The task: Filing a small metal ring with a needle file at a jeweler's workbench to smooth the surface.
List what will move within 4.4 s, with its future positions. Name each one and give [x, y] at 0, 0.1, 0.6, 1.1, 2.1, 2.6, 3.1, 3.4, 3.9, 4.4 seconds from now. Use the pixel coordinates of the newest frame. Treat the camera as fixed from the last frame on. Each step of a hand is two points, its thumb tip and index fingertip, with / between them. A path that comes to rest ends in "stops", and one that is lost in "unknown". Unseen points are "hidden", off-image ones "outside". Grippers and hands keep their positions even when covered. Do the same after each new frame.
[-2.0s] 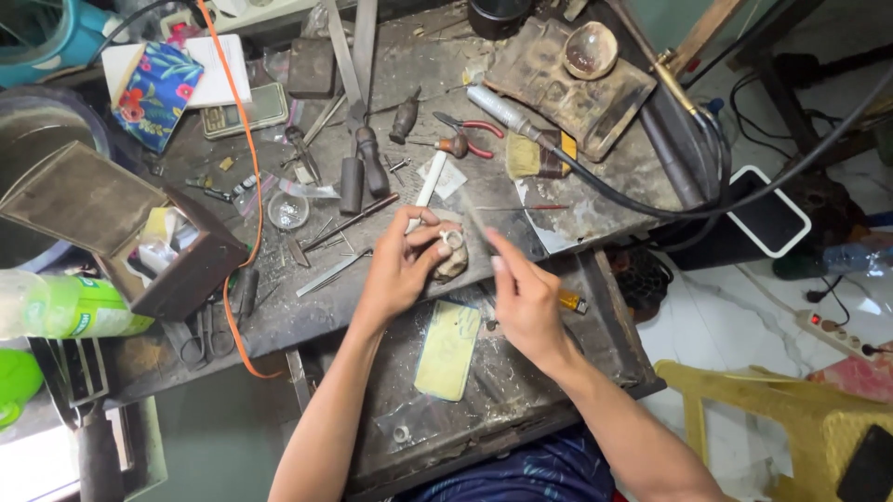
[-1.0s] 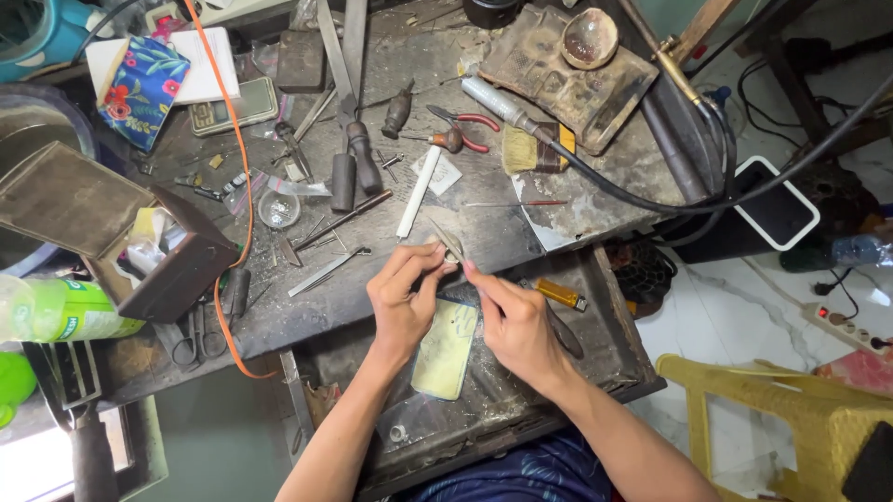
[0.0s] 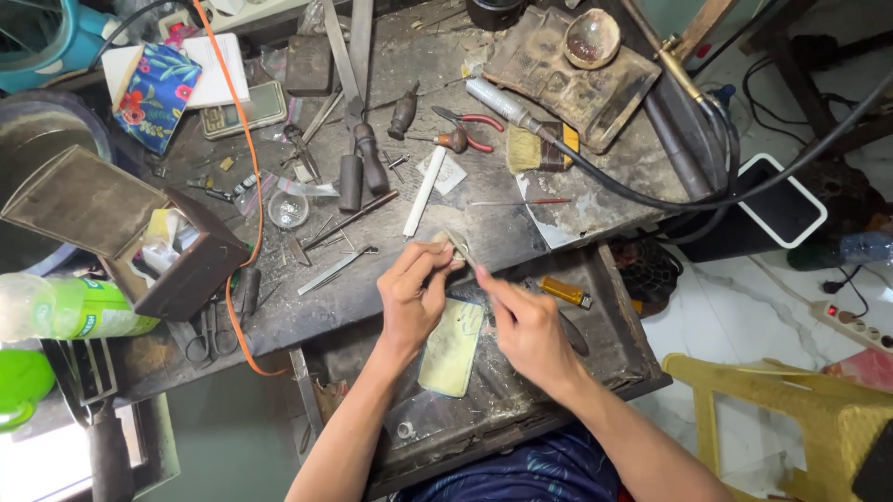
metal needle file: [470, 261] [477, 274] [470, 257] [463, 243] [481, 278] [468, 254] [462, 240] [474, 259] [459, 235] [471, 241]
right hand: [497, 299]/[474, 283] [503, 310]/[482, 295] [491, 294]/[472, 282] [483, 276]/[463, 263] [504, 312]/[485, 299] [488, 287]/[469, 274] [486, 273]/[465, 259] [495, 292]/[476, 280] [480, 266]/[463, 256] [493, 278]/[475, 263]

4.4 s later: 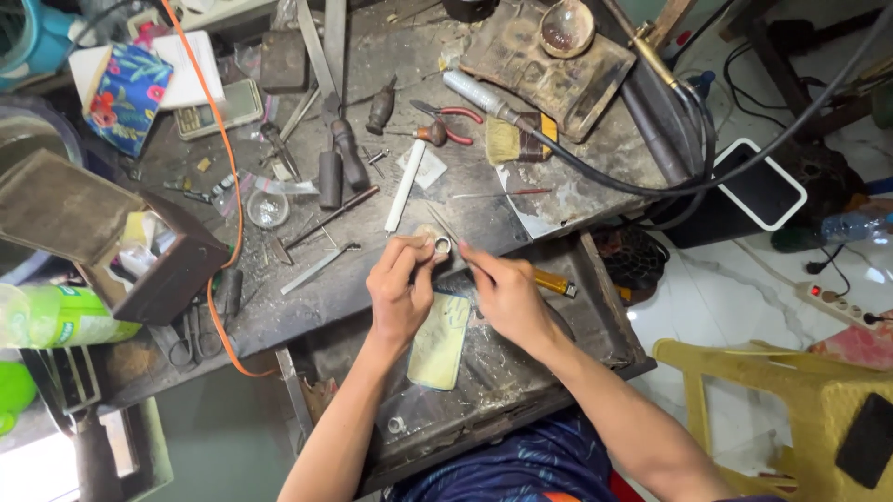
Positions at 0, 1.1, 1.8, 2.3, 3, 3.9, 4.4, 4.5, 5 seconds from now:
metal needle file: [452, 234] [460, 265] [442, 241] [442, 238] [442, 231] [445, 236] [457, 257] [457, 254] [448, 240]
right hand: [475, 271]/[457, 256] [484, 297]/[464, 282] [462, 270]/[444, 257] [464, 274]/[445, 259] [462, 261]/[445, 249] [469, 268]/[450, 255] [480, 288]/[461, 275] [479, 288]/[460, 276] [470, 273]/[453, 264]

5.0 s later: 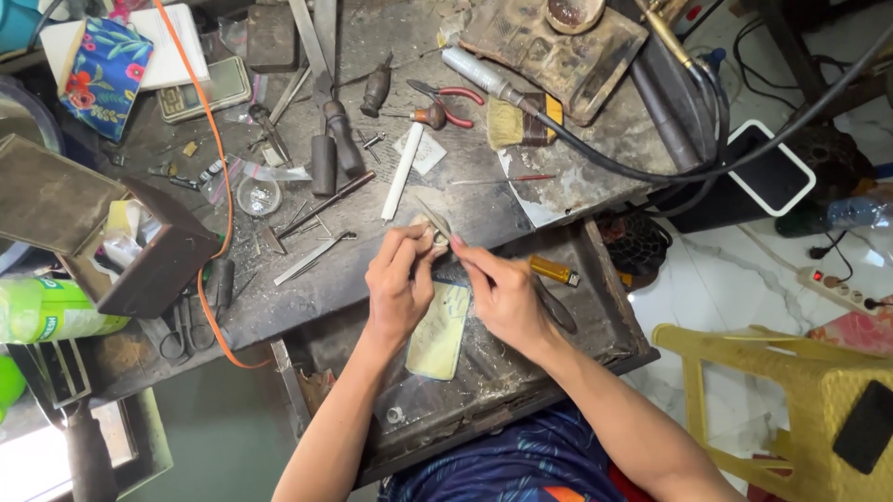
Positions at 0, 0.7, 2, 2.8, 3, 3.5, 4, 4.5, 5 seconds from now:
metal needle file: [445, 230] [455, 245] [460, 255] [460, 257] [444, 230] [450, 243] [460, 256] [457, 252] [451, 236]
right hand: [468, 264]/[451, 255] [477, 279]/[459, 267] [483, 287]/[464, 279] [480, 288]/[465, 281] [464, 260]/[446, 250] [469, 274]/[452, 264] [482, 289]/[463, 278] [479, 282]/[458, 273] [474, 270]/[455, 261]

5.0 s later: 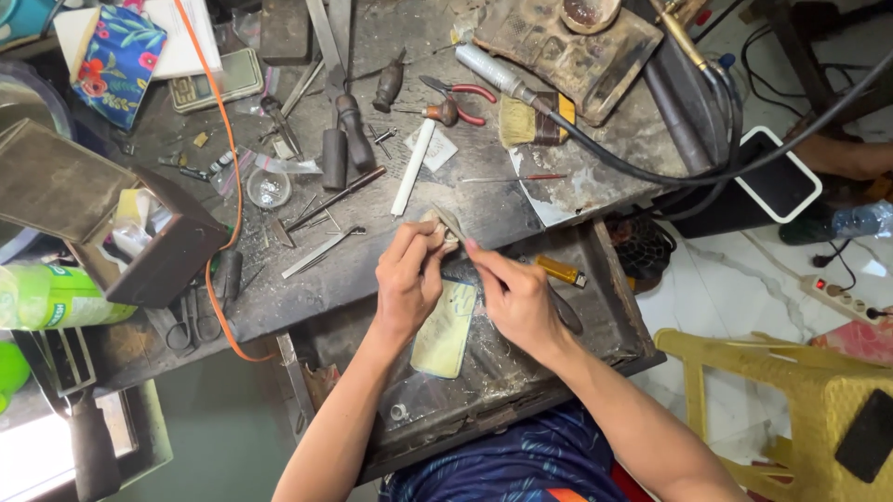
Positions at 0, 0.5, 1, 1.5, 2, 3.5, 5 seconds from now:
small silver ring: [449, 236] [450, 235] [452, 236] [447, 261] [448, 265] [452, 269] [441, 219]
metal needle file: [460, 234] [452, 218] [464, 220] [460, 247] [461, 256] [476, 260] [490, 259]
left hand: [448, 241]/[440, 244] [447, 241]/[440, 243] [450, 242]/[441, 243] [446, 270]/[443, 253] [445, 275]/[432, 251] [448, 279]/[443, 247] [440, 221]/[442, 209]
right hand: [482, 268]/[464, 259] [472, 249]/[455, 240] [477, 248]/[469, 217] [457, 269]/[452, 254] [459, 274]/[459, 261] [462, 277]/[469, 260] [517, 282]/[502, 272]

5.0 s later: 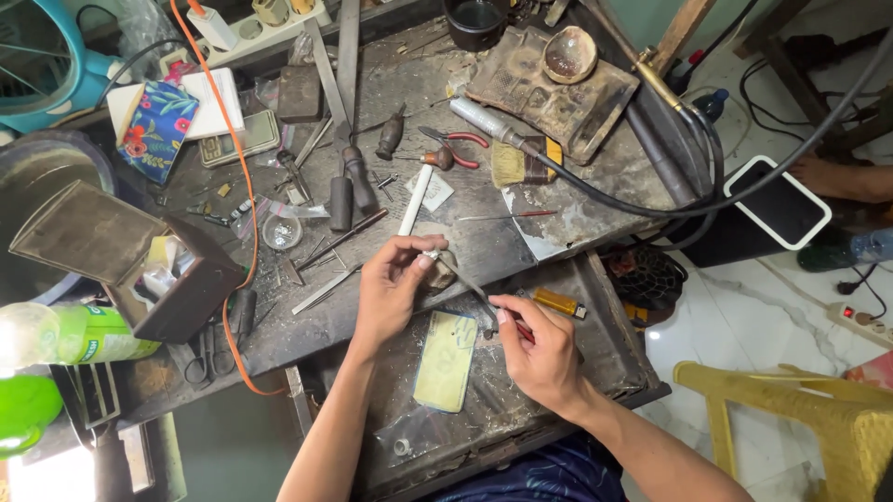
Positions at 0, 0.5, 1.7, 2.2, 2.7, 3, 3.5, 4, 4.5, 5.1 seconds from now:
metal needle file: [479, 291] [476, 287] [442, 259] [460, 280] [469, 290] [467, 286] [471, 292] [464, 272] [458, 267] [471, 284]
left hand: [431, 257]/[433, 246] [433, 258]/[438, 244] [434, 260]/[436, 258] [435, 257]/[435, 261] [436, 260]/[434, 265] [436, 259]/[438, 260] [436, 259]/[434, 259] stops
right hand: [505, 313]/[490, 304] [501, 310]/[487, 303] [454, 275]/[443, 269] [471, 290]/[459, 283] [484, 307]/[478, 293] [478, 298]/[465, 292] [486, 310]/[472, 303] [460, 279]/[450, 271] [459, 275]/[450, 265] [484, 296]/[473, 285]

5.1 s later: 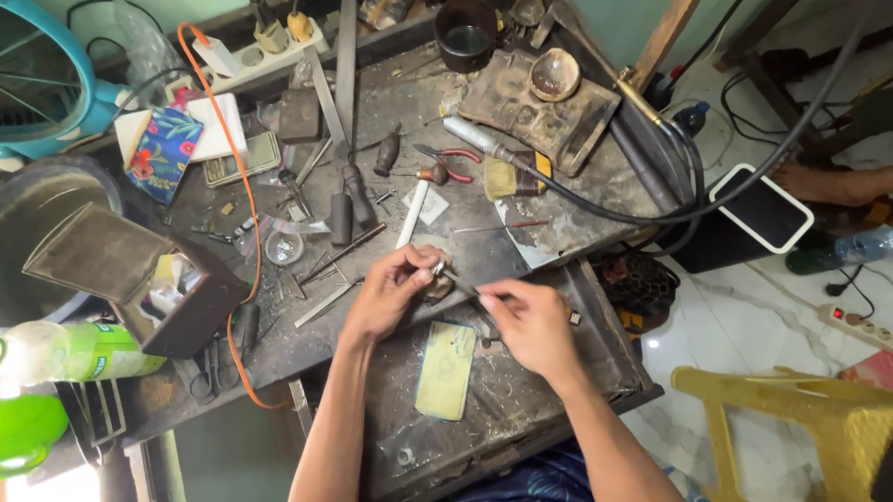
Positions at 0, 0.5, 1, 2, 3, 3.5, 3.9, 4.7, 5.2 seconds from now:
metal needle file: [470, 289] [456, 272] [456, 279] [472, 297] [457, 279] [467, 292] [468, 292] [465, 292] [474, 313]
right hand: [483, 300]/[472, 290] [457, 278]/[447, 271] [462, 290]/[450, 281] [489, 319]/[471, 312] [464, 289]/[452, 287] [481, 310]/[466, 304] [486, 309]/[468, 302] [482, 306]/[464, 302] [500, 324]/[483, 325]

